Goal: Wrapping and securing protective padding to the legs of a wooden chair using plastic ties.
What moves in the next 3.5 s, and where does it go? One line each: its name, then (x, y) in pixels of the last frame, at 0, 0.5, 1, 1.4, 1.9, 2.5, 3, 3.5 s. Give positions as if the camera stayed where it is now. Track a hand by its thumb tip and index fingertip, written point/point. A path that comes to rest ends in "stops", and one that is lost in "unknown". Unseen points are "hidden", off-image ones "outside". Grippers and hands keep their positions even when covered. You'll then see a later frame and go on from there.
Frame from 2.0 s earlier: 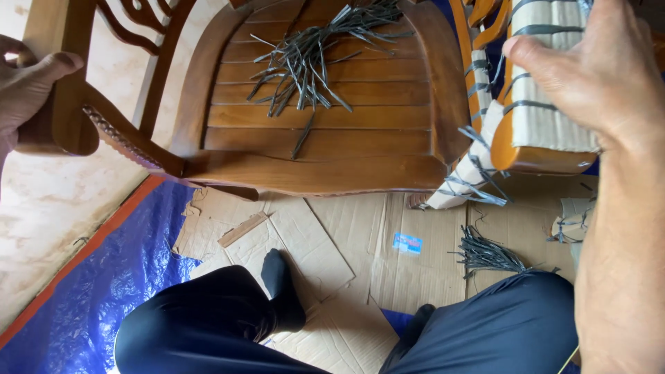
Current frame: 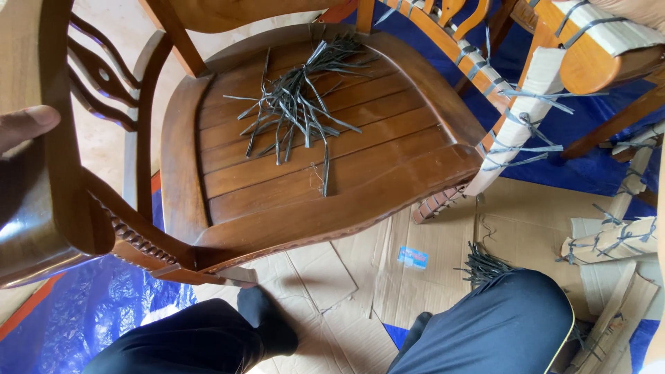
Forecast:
wooden armchair: hidden hidden (319, 165) (323, 158) (305, 156) (311, 138) (332, 143) (324, 138)

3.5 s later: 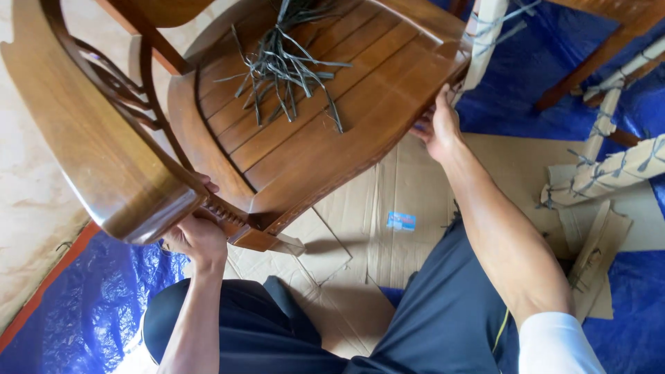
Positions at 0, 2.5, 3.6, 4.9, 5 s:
pale cardboard padding strip: hidden hidden (555, 134) (261, 227) (268, 227)
left hand: (169, 198)/(193, 180) (384, 351)/(385, 341) (390, 283)/(383, 260) (245, 218)/(219, 201) (255, 199)/(213, 178)

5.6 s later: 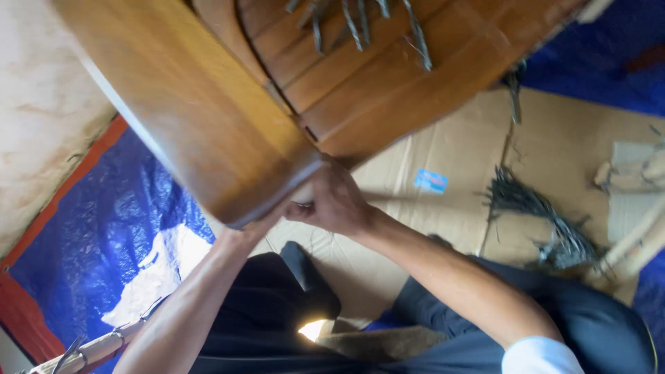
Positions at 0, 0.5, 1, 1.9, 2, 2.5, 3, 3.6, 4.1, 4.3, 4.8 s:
bundle of dark plastic ties: (535, 213) (535, 213) (535, 213) (535, 213) (535, 213) (535, 213) (548, 235) (463, 203) (458, 198) (458, 179) (493, 168)
pale cardboard padding strip: (299, 197) (303, 197) (316, 237) (287, 188) (291, 198) (256, 202) (209, 197) (257, 179) (302, 189) (303, 196) (305, 204)
left hand: (293, 187)/(287, 161) (225, 168)/(247, 148) (239, 151)/(251, 131) (286, 138)/(247, 99) (285, 150)/(275, 126) (231, 188)/(218, 166) (160, 178)/(170, 169) (221, 148)/(239, 135) (290, 158)/(270, 138) (294, 161)/(271, 133) (304, 144)/(180, 171)
right hand: (285, 200)/(293, 169) (356, 325)/(355, 315) (329, 326)/(329, 320) (355, 243)/(354, 218) (332, 216)/(335, 172) (542, 179)/(543, 181) (530, 248)/(550, 231) (502, 198)/(507, 182) (451, 200)/(467, 183) (466, 182)/(473, 166) (487, 180)/(498, 168)

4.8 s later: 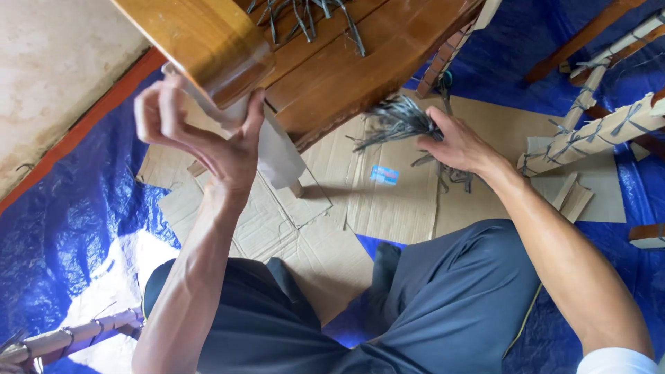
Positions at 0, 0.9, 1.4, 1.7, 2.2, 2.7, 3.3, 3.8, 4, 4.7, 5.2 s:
bundle of dark plastic ties: (421, 127) (332, 117) (384, 127) (434, 170) (374, 160) stops
pale cardboard padding strip: (262, 137) (257, 146) (268, 138) (267, 143) (250, 132) (255, 142) (252, 134) (244, 128) (242, 127) (241, 127) (230, 121)
single dark plastic tie: hidden hidden (288, 108) (291, 92) hidden hidden hidden (323, 151) (318, 153) (217, 104) (231, 107)
left hand: (260, 92)/(154, 88) (290, 134)/(274, 103) (264, 114)/(255, 109) (260, 114)/(255, 111) (265, 117)/(249, 104) (274, 110)/(216, 94) (262, 109)/(201, 87) (166, 85)/(177, 52) (180, 67)/(198, 51) (217, 115)/(215, 114) (220, 113)/(218, 111)
right hand: (421, 143)/(428, 132) (345, 129)/(360, 125) (399, 130)/(410, 133) (430, 165)/(436, 157) (299, 85)/(295, 99) (269, 68)/(266, 82) (237, 108)/(236, 87) (238, 95)/(236, 81) (238, 96)/(235, 76) (223, 95)/(238, 73) (260, 103)/(247, 93)

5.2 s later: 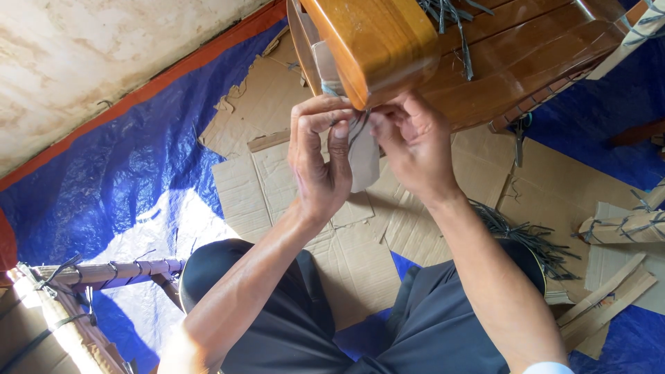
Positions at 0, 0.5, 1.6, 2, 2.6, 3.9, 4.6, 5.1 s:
single dark plastic tie: (351, 112) (353, 109) (341, 109) (340, 103) (348, 113) (336, 117) (343, 107) (344, 117)
left hand: (343, 117)/(342, 114) (341, 127)/(342, 122) (374, 148)/(366, 146) (376, 150)/(363, 127) (333, 116)/(318, 114) (329, 106)/(330, 96) (338, 116)/(328, 112) (343, 96)/(351, 111)
right hand: (376, 114)/(369, 101) (367, 115)/(371, 109) (351, 121)/(346, 94) (349, 132)/(349, 119) (357, 110)/(346, 104) (348, 117)/(351, 110) (348, 101)/(359, 105) (351, 106)/(356, 98)

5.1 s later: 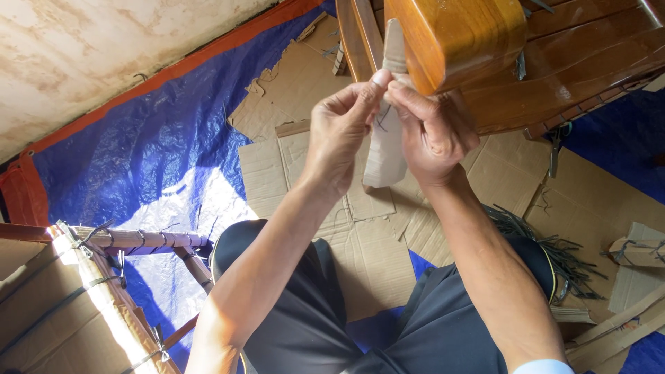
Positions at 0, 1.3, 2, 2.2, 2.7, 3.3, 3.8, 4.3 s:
single dark plastic tie: (381, 104) (393, 93) (380, 82) (382, 82) (384, 87) (385, 96) (422, 89) (427, 96)
left hand: (383, 82)/(388, 99) (398, 103)/(406, 79) (390, 94)/(384, 67) (370, 88)/(364, 65) (383, 106)/(372, 102) (372, 119)/(391, 67) (378, 84)/(382, 65) (395, 91)/(394, 71)
right hand: (391, 93)/(398, 85) (408, 104)/(420, 101) (396, 92)/(402, 89) (405, 89)/(405, 85) (392, 88)/(394, 72) (396, 93)/(391, 80) (404, 93)/(405, 75) (403, 82)/(416, 79)

